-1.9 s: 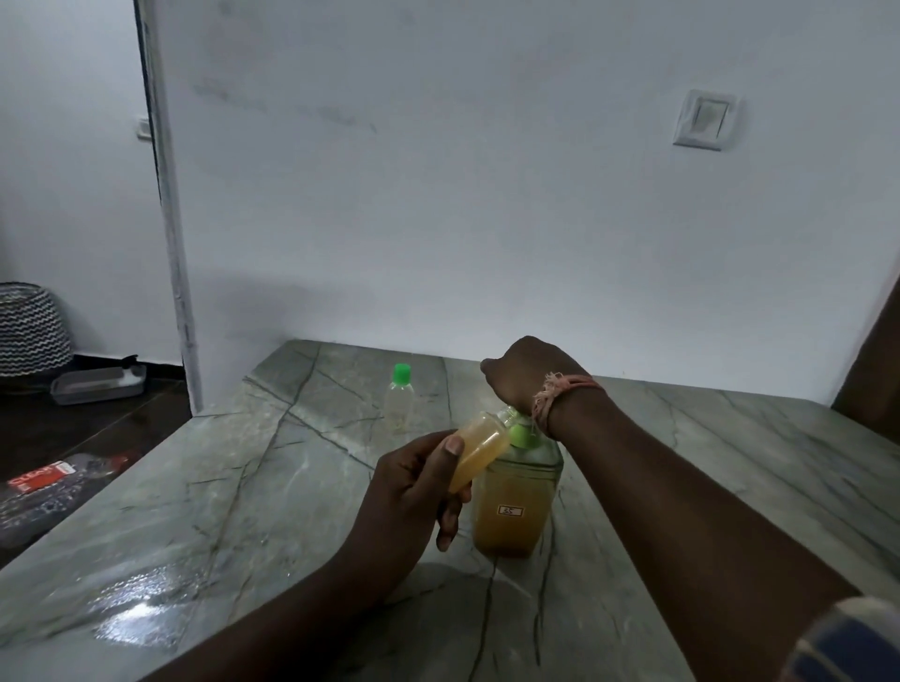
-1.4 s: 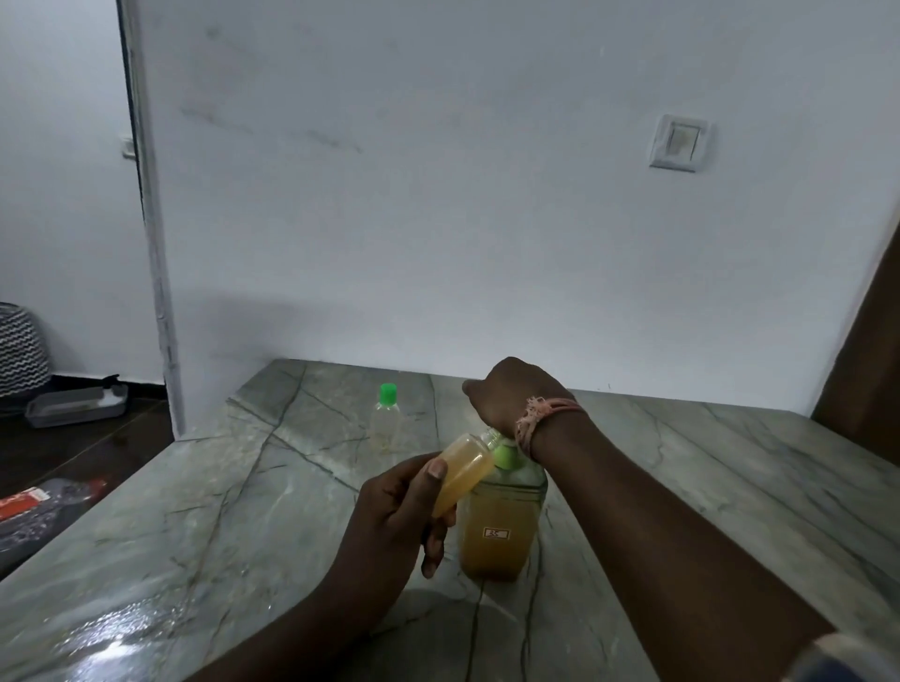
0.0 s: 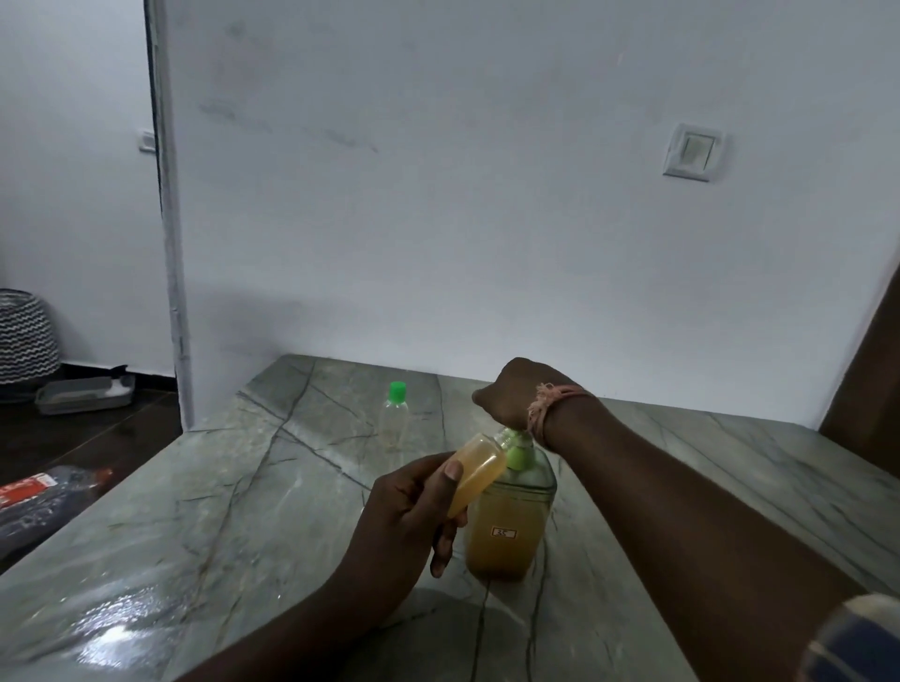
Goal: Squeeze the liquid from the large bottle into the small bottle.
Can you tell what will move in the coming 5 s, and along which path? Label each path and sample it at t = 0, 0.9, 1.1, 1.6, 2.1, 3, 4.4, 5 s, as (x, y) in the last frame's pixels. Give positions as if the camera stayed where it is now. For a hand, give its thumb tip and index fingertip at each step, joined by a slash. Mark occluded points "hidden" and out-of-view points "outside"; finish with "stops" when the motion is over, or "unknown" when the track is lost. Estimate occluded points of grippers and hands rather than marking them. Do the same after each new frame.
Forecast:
right hand: (487, 391)/(505, 407) (485, 383)/(502, 403) (491, 387)/(505, 407) (487, 386)/(501, 406) (491, 392)/(505, 409) (491, 392)/(502, 410) (489, 389)/(502, 404) (490, 370)/(505, 398)

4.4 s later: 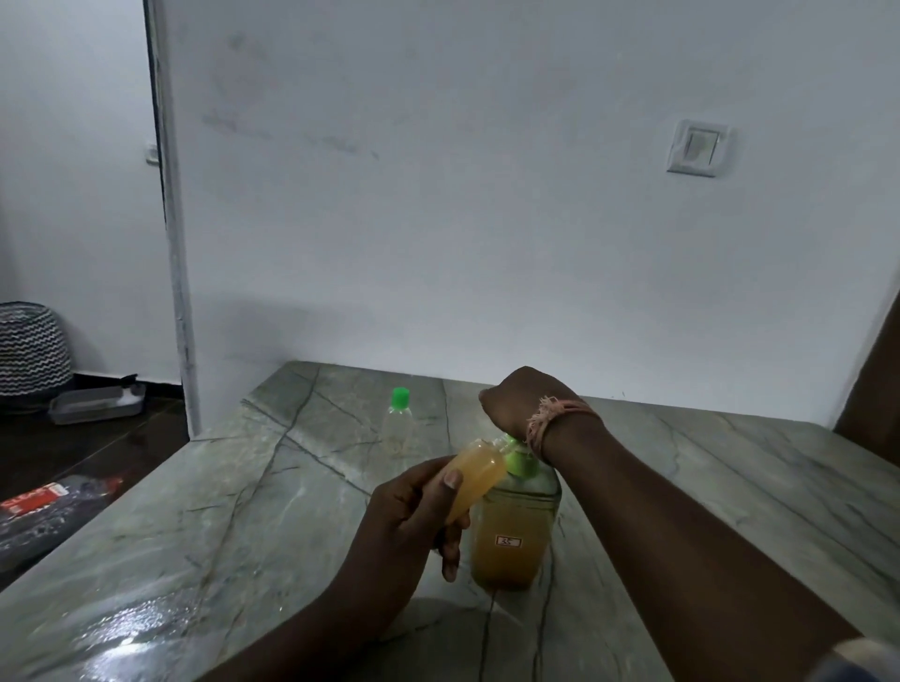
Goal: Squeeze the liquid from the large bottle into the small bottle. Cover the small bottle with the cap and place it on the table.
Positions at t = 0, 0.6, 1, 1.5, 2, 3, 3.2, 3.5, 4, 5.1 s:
small clear cylindrical bottle: (472, 480) (473, 481) (448, 466) (358, 426) (334, 425) (377, 441) (379, 443) (379, 442) (378, 445) (388, 447)
white bottle cap: hidden hidden hidden (363, 531) (369, 484) (380, 392) (384, 393) (391, 394) (387, 401) hidden
left hand: (457, 482)/(477, 462) (460, 478)/(480, 463) (430, 469)/(453, 456) (334, 426)/(366, 427) (310, 426)/(332, 421) (360, 439)/(397, 439) (376, 437)/(407, 449) (366, 435)/(406, 444) (365, 435)/(407, 447) (363, 418)/(396, 445)
right hand: (492, 395)/(506, 410) (493, 376)/(509, 404) (507, 328)/(524, 362) (388, 433)/(382, 399) (371, 486)/(374, 473) (382, 387)/(361, 379) (355, 389)/(414, 403) (387, 372)/(384, 368) (381, 398)/(366, 388) (396, 396)/(388, 400)

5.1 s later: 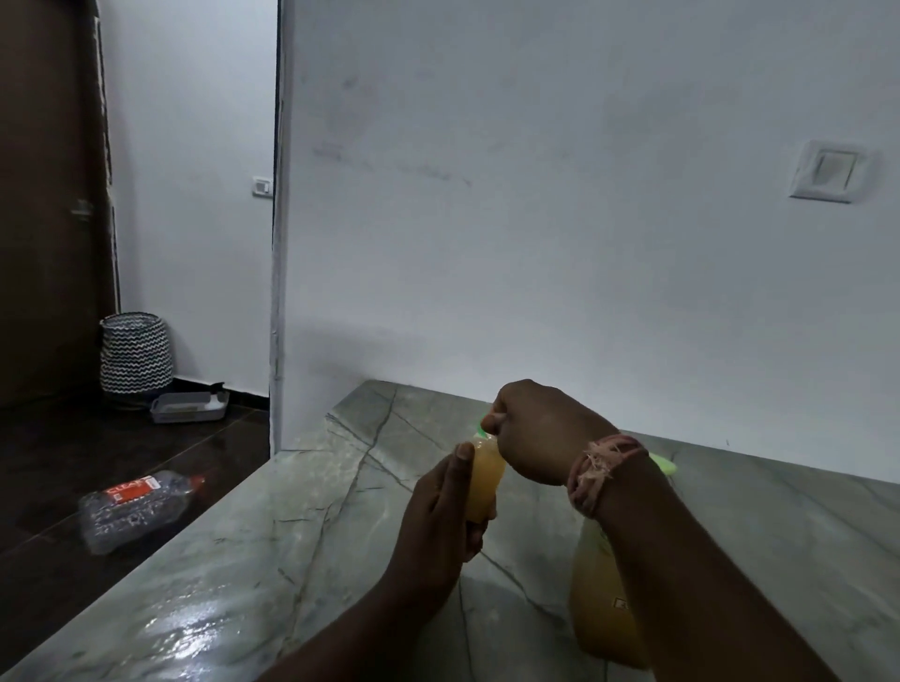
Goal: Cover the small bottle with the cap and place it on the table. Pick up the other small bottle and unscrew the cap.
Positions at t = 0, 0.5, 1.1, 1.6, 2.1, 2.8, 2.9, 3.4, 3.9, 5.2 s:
small clear cylindrical bottle: (481, 478) (508, 474) (533, 471) stops
small clear rounded bottle: (482, 456) (482, 456) (482, 456) (454, 473) (475, 485) (462, 483) (462, 483) (430, 455) (422, 451) (560, 514)
green bottle cap: (481, 429) (481, 429) (481, 429) (455, 445) (488, 452) (474, 447) (473, 456) (485, 416) (467, 514) hidden
left hand: (467, 444)/(494, 477) (432, 445)/(471, 449) (425, 447)/(461, 448) (490, 477)/(441, 434) (523, 497)/(512, 500) (506, 486)/(499, 497) (506, 482)/(496, 498) (467, 453)/(461, 460) (446, 456)/(445, 449) (589, 536)/(587, 508)

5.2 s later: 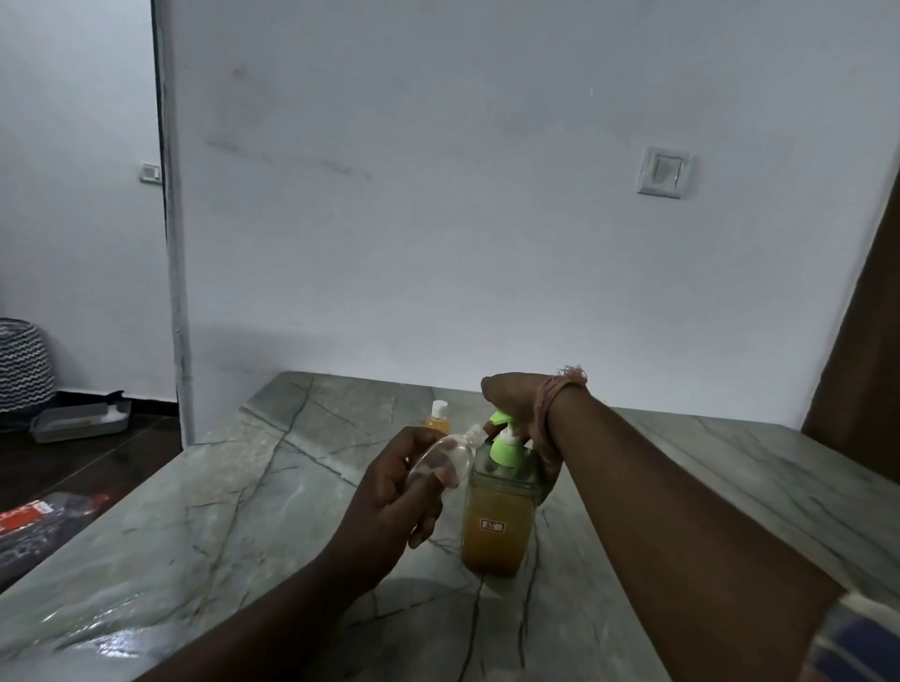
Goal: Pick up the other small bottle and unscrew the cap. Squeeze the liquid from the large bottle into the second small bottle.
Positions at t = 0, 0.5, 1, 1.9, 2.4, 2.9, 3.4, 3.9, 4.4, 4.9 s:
left hand: (451, 469)/(455, 450) (462, 470)/(463, 447) (456, 467)/(457, 446) (445, 467)/(450, 441) (447, 461)/(454, 436) (448, 464)/(454, 441) (447, 464)/(456, 443) (455, 460)/(459, 444) (450, 466)/(458, 448) (412, 447)/(446, 456)

